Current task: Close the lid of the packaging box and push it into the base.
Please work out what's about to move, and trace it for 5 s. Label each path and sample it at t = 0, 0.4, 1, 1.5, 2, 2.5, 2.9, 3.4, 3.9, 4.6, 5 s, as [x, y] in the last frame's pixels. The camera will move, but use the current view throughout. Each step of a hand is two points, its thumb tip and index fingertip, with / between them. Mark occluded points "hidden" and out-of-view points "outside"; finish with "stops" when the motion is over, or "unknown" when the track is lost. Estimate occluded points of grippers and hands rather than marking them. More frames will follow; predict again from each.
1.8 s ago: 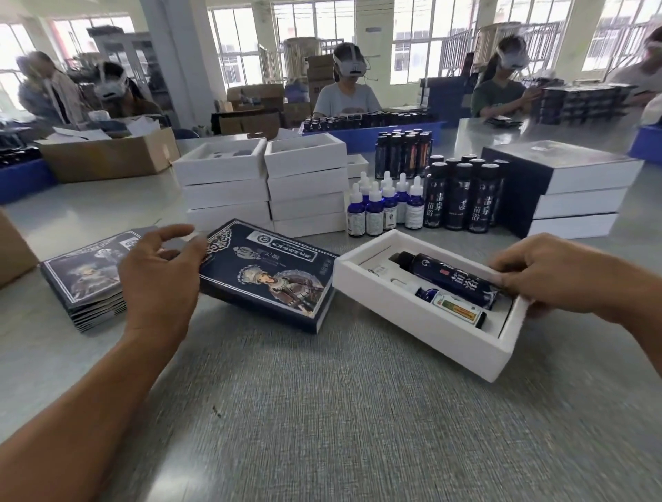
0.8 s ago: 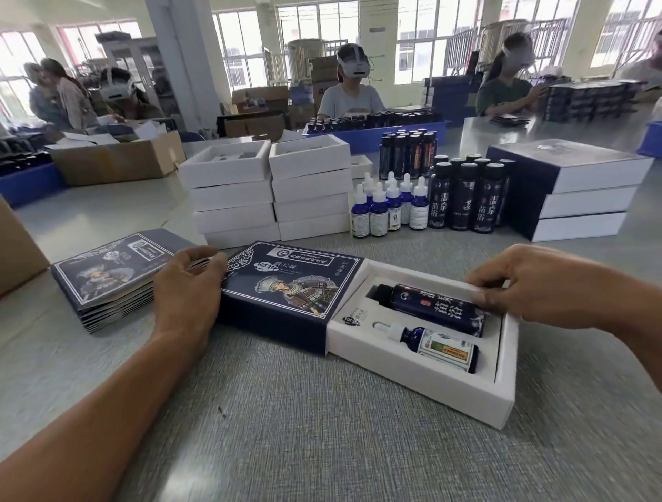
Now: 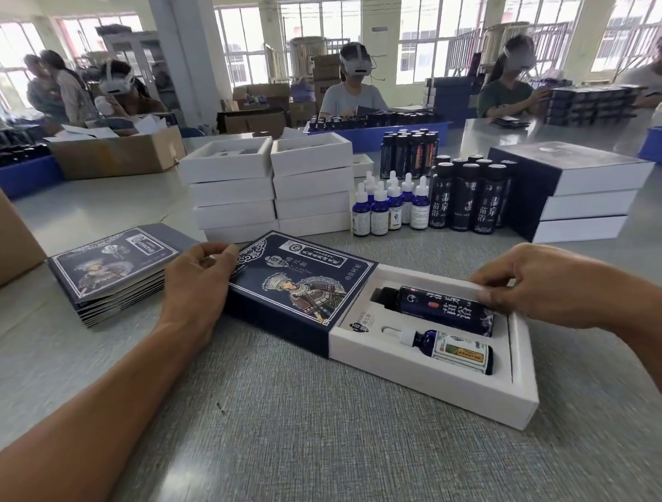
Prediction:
navy printed box sleeve: [297, 287] [294, 269] [299, 249] [301, 252] [307, 255] [318, 264] stops
white tray holding two bottles: [432, 338] [392, 334] [322, 352] [319, 350] [313, 331] [319, 348] [323, 338] [324, 327] [325, 318] [322, 312] [329, 313]
left hand: [236, 244]/[235, 247] [256, 247]/[234, 236] [270, 257]/[264, 245] [273, 258]/[263, 242] [278, 263]/[272, 247] [277, 259]/[278, 251] [271, 259]/[284, 256] [277, 261]/[284, 256] [276, 260]/[287, 260] [276, 261]/[279, 246] [295, 308]/[296, 260]
right hand: [468, 294]/[462, 307] [448, 300]/[461, 320] [395, 420]/[376, 358] [381, 403]/[373, 360] [362, 360]/[367, 338] [386, 399]/[368, 313] [371, 370]/[371, 256] [365, 343]/[359, 274] [365, 321]/[359, 273] [365, 312]/[362, 269] [372, 309]/[367, 276]

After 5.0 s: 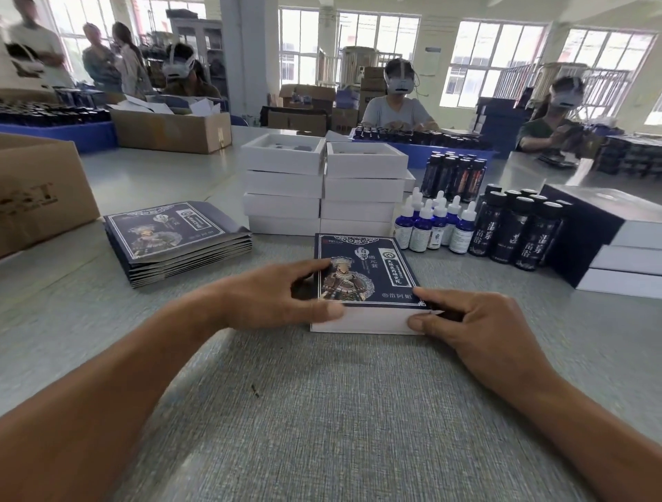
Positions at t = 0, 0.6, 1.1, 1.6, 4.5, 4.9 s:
navy printed box sleeve: [367, 273] [368, 272] [369, 280] [362, 293] [634, 188] [631, 188]
white tray holding two bottles: [369, 320] [371, 320] [383, 329] [386, 343] outside outside
left hand: [343, 308]/[341, 261] [335, 335]/[337, 255] [315, 242]/[318, 230] [304, 246]/[312, 254] unknown
right hand: [412, 324]/[412, 290] [414, 323]/[413, 288] [428, 329]/[420, 294] [434, 331]/[421, 295] outside outside

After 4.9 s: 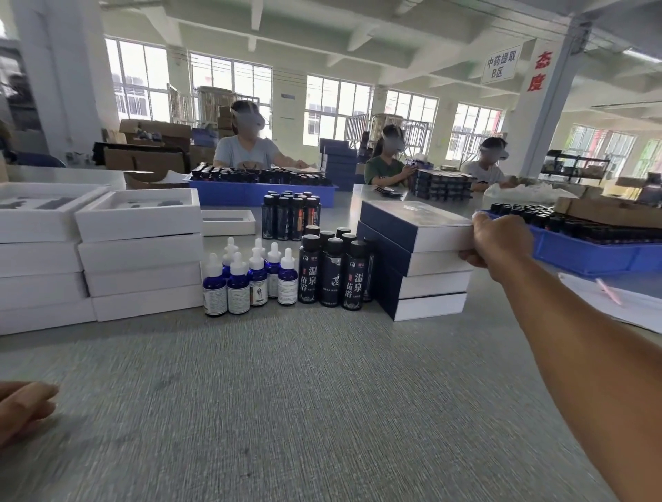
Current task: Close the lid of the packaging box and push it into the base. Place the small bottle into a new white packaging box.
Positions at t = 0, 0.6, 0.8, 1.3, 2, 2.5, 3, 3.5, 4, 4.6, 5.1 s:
white tray with bottle slots: [39, 211] [39, 211] [39, 211] [39, 211] [36, 212] [47, 368] [134, 437] [143, 438] [150, 431] [208, 436] [205, 443]
small blue dropper bottle: [288, 281] [288, 281] [288, 281] [288, 281] [288, 281] [288, 281] [288, 281] [283, 285] [283, 312] [159, 420] [119, 469]
right hand: [478, 214]/[477, 227] [481, 205]/[470, 236] [489, 201]/[464, 239] [210, 363]/[243, 381] [206, 360]/[232, 368] [220, 357]/[240, 374] [244, 346]/[246, 360] [274, 258]/[290, 264] [297, 303]/[293, 283] [154, 367]/[160, 340] [109, 408]/[111, 403]

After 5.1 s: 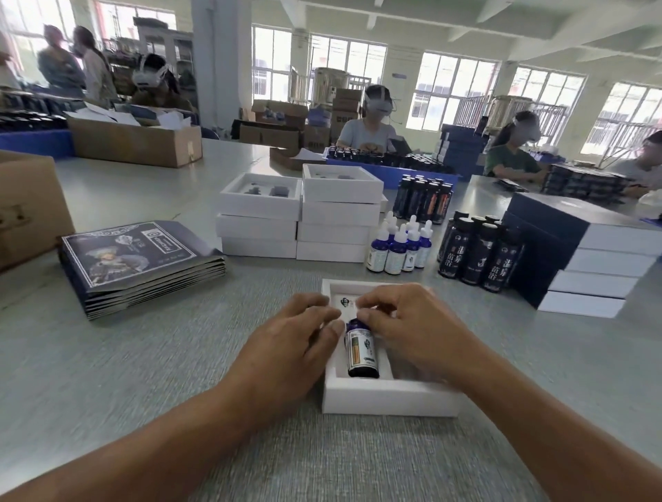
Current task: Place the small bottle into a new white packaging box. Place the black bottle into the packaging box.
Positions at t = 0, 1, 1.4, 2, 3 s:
white tray with bottle slots: [383, 357] [401, 355] [402, 346] [395, 342] [390, 359]
tall black bottle: [503, 261] [503, 261] [503, 261] [505, 261] [404, 338]
left hand: [342, 320]/[345, 306] [343, 328]/[355, 321] [345, 323]/[353, 313] [336, 326]/[342, 315] [353, 340]/[355, 335]
right hand: [355, 309]/[350, 308] [372, 312]/[372, 294] [487, 286]/[501, 286] [488, 278]/[504, 285] [389, 348]/[408, 336]

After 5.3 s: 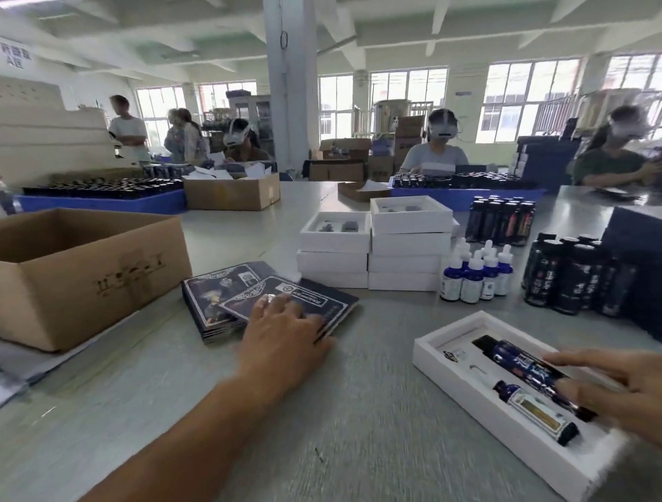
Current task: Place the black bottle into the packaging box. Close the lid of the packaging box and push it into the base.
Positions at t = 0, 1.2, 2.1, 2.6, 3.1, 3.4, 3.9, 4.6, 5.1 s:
white tray with bottle slots: hidden [539, 400] [536, 394] [547, 396] [533, 422] [536, 424] [546, 425] [454, 444] [437, 462]
navy printed box sleeve: hidden [375, 342] [374, 332] [362, 333] [369, 339] [369, 339] [375, 343] [361, 318] [377, 318]

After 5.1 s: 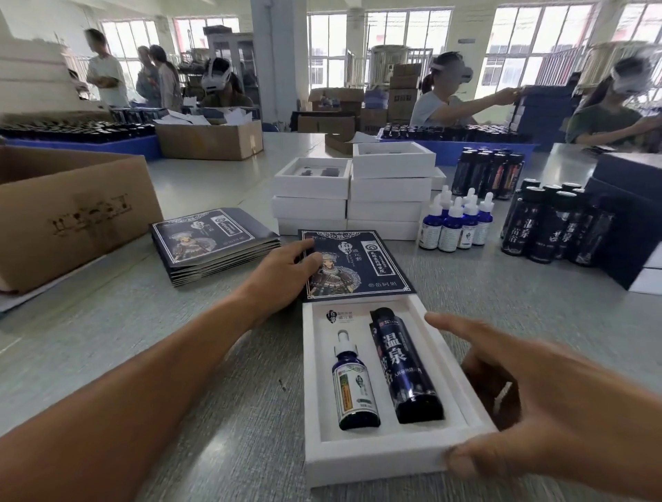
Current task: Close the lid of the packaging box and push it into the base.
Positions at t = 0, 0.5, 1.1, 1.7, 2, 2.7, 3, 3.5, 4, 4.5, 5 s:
white tray with bottle slots: [385, 385] [377, 365] [367, 351] [369, 353] [369, 343] [369, 340] [371, 343] [373, 340] [373, 329] [372, 322] [369, 318]
navy printed box sleeve: [352, 265] [353, 265] [358, 266] [370, 266] stops
left hand: [320, 251]/[316, 235] [321, 252]/[313, 235] [326, 254]/[322, 240] [338, 252]/[338, 244] [338, 253]/[339, 243] [338, 252]/[338, 239] [335, 249]/[343, 260] [335, 252]/[341, 266] [336, 251]/[347, 259] [335, 251]/[338, 244] [335, 251]/[342, 249]
right hand: [457, 487]/[420, 298] [432, 446]/[411, 307] [413, 415]/[415, 339] [418, 416]/[409, 308] [411, 393]/[412, 302] [413, 383]/[411, 303] [417, 381]/[418, 316] [415, 373]/[417, 301] [413, 346]/[422, 297] [408, 326]/[404, 307] [408, 318]/[411, 309]

